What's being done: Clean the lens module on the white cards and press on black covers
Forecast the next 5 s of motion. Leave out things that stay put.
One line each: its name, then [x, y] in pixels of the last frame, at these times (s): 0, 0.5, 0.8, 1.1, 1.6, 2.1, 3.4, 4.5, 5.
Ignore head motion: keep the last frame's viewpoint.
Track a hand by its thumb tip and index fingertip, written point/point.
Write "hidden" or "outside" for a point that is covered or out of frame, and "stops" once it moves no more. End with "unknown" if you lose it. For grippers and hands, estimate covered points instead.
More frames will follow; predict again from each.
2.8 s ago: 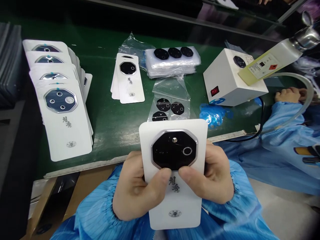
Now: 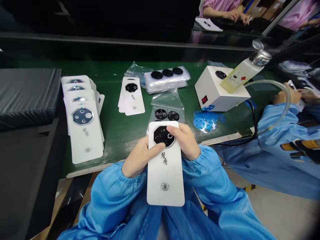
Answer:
white card with black lens cover: [165, 162] [134, 98] stops
white card with lens module: [85, 131] [85, 131] [85, 131] [85, 136] [127, 131] [194, 171] [196, 178] [178, 169] [206, 183]
blue protective film: [82, 116] [82, 116] [82, 116] [96, 115] [127, 112] [206, 153] [205, 162] [186, 162] [208, 124]
left hand: [166, 140]/[166, 141] [130, 85]/[126, 80] [116, 95]/[108, 87] [94, 113]/[83, 103] [135, 118]/[122, 95] [204, 161]/[198, 128] [196, 151]/[200, 141] [170, 130]/[181, 123] [202, 131]/[224, 143]
right hand: [166, 127]/[163, 133] [171, 120]/[172, 122] [171, 119]/[171, 116] [174, 118]/[174, 117] [178, 118]/[176, 119] [219, 144]/[211, 143] [217, 155]/[217, 158] [194, 174]/[193, 178] [207, 119]/[210, 116]

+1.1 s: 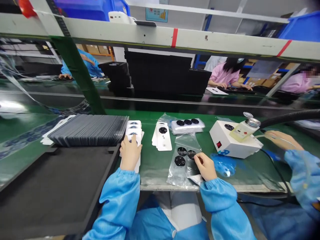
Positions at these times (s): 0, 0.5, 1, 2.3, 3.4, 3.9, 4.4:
white card with lens module: [131, 158] [165, 157] [215, 208] [219, 220] [200, 201] [229, 223] outside
blue protective film: [144, 144] [167, 145] [224, 190] [226, 203] [206, 192] [225, 167] hidden
left hand: [140, 143]/[136, 136] [170, 150]/[166, 135] [224, 199]/[215, 166] [215, 188]/[220, 183] [192, 163]/[200, 161] [218, 168]/[241, 185] outside
right hand: [193, 156]/[193, 156] [197, 155]/[195, 157] [235, 183]/[228, 181] [236, 196]/[237, 199] [214, 202]/[213, 206] [224, 161]/[226, 160] [222, 163]/[224, 161]

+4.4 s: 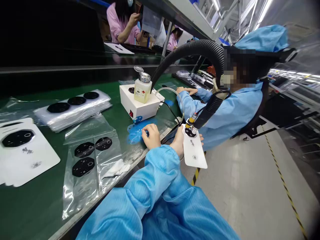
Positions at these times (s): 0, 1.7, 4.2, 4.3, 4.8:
white card with lens module: [193, 145] outside outside outside outside
left hand: [187, 128]/[201, 130] outside/[14, 190] outside/[1, 205] outside outside
right hand: [139, 130]/[140, 127] [98, 169]/[96, 172] unknown

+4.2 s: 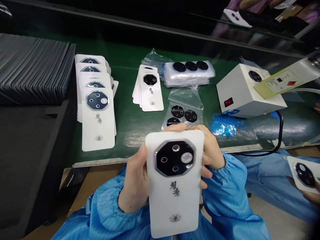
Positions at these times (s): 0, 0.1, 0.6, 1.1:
white card with lens module: [174, 185] [165, 176] [150, 159] [177, 174]
small white cleaning wipe: hidden hidden [190, 145] [192, 171]
left hand: [151, 140]/[183, 127] [139, 133]/[169, 121] [131, 126]/[147, 114] [158, 142]/[185, 129]

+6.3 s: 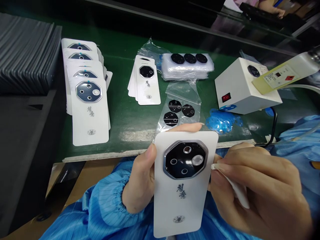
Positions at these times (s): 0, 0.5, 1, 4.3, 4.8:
white card with lens module: [182, 185] [181, 182] [180, 173] hidden [180, 178]
small white cleaning wipe: hidden hidden [200, 182] [193, 172] [212, 175]
left hand: [163, 141]/[197, 125] [159, 134]/[193, 120] [160, 136]/[187, 119] unknown

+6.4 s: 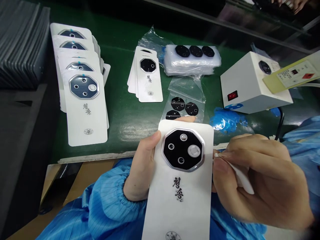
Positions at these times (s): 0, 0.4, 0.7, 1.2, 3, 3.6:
white card with lens module: [179, 180] [179, 173] [179, 160] [183, 156] [185, 184] [187, 189]
small white cleaning wipe: [238, 175] [226, 162] [201, 170] [195, 171] [253, 195] [255, 160]
left hand: [163, 128]/[191, 115] [165, 131]/[188, 111] [181, 161]/[191, 125] [176, 168]/[199, 122] [186, 170]/[215, 153] [197, 185]/[229, 154]
right hand: [213, 156]/[217, 163] [208, 150]/[212, 154] [192, 157]/[188, 164] [186, 156]/[183, 161] [224, 159]/[229, 173] [238, 147]/[244, 151]

